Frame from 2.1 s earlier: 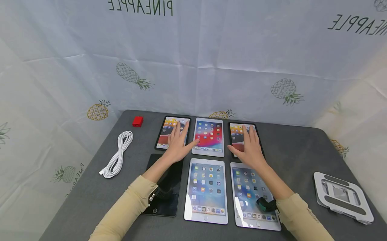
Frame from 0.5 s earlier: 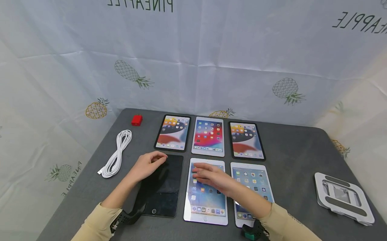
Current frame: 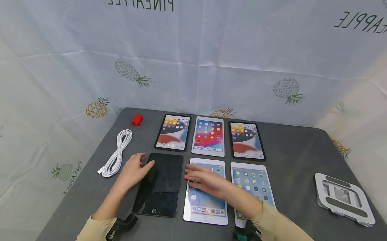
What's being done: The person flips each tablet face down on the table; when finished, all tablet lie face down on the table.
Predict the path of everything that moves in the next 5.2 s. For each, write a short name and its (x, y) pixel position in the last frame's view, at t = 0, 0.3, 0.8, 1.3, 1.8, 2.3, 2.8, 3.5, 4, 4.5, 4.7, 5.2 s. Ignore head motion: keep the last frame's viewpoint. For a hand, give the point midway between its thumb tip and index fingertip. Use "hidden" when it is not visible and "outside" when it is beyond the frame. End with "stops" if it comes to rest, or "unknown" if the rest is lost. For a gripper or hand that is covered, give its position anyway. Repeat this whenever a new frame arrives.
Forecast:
space gray tablet with dark screen: (161, 183) (161, 183) (159, 182) (158, 177) (165, 173) (174, 173) (180, 175) (179, 171) (166, 174) (160, 179) stops
left hand: (147, 160) (146, 168) (144, 171) (147, 162) (163, 157) (173, 162) (173, 168) (163, 167) (150, 165) (145, 170) stops
right hand: (186, 172) (184, 171) (183, 170) (174, 173) (165, 164) (173, 166) (181, 165) (190, 162) (184, 170) (181, 175) (179, 176) (178, 179)

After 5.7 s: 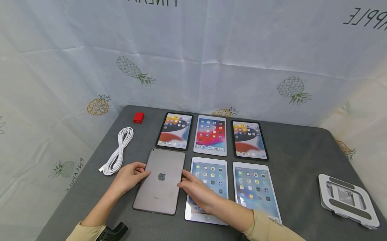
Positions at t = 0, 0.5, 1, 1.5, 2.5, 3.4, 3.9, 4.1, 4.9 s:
left hand: (146, 173) (145, 173) (145, 173) (148, 171) (188, 180) (188, 176) (190, 176) (189, 176) (194, 173)
right hand: (180, 180) (180, 180) (180, 179) (182, 178) (229, 176) (229, 178) (227, 178) (227, 178) (218, 178)

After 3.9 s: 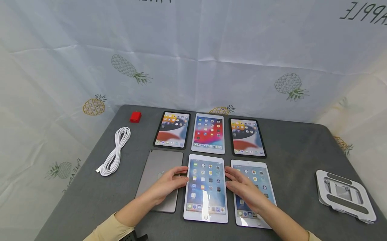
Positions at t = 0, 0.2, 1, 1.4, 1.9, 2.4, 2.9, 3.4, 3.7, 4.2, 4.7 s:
gold tablet with white front: (206, 187) (206, 186) (204, 183) (209, 182) (224, 183) (228, 184) (218, 181) (207, 183) stops
left hand: (188, 176) (187, 175) (192, 172) (200, 169) (217, 177) (210, 180) (198, 175) (191, 175) stops
right hand: (226, 177) (225, 177) (216, 176) (209, 174) (218, 172) (232, 172) (228, 172) (219, 176) (217, 178) (217, 182) (219, 179)

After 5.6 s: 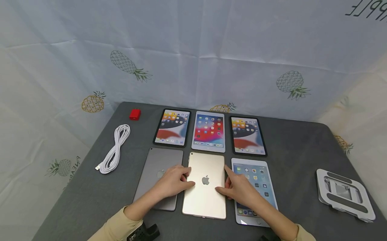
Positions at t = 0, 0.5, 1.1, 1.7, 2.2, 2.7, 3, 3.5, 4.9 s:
gold tablet with white front: (255, 191) (255, 191) (255, 191) (255, 192) (255, 192) (254, 192) (255, 192) (255, 191) (271, 188)
left hand: (193, 183) (211, 189) (230, 197) (234, 193) (236, 192) (234, 192) (234, 192) (237, 191) (259, 188)
right hand: (220, 179) (222, 181) (253, 180) (267, 181) (266, 181) (267, 183) (267, 182) (265, 183) (269, 178)

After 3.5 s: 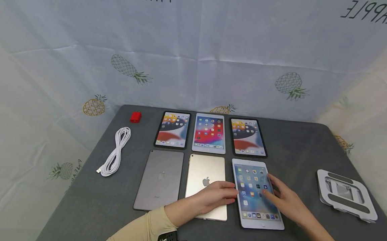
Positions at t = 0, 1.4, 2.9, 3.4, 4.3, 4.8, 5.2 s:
gold tablet with white front: (256, 192) (271, 188) (255, 189) stops
left hand: (238, 192) (259, 189) (238, 189) (240, 190) (245, 197) stops

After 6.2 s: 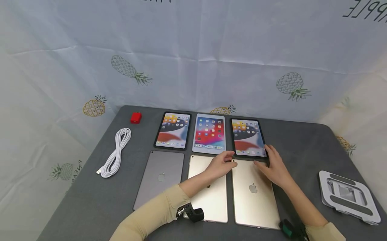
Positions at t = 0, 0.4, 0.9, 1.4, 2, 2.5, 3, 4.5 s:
black-bezel tablet with colorful screen: (248, 137) (248, 137) (248, 138) (249, 137) (249, 137) (245, 137) (244, 136) (253, 129)
left hand: (237, 159) (236, 150) (243, 150) (242, 149) (239, 150) (236, 146) (234, 144) (245, 146)

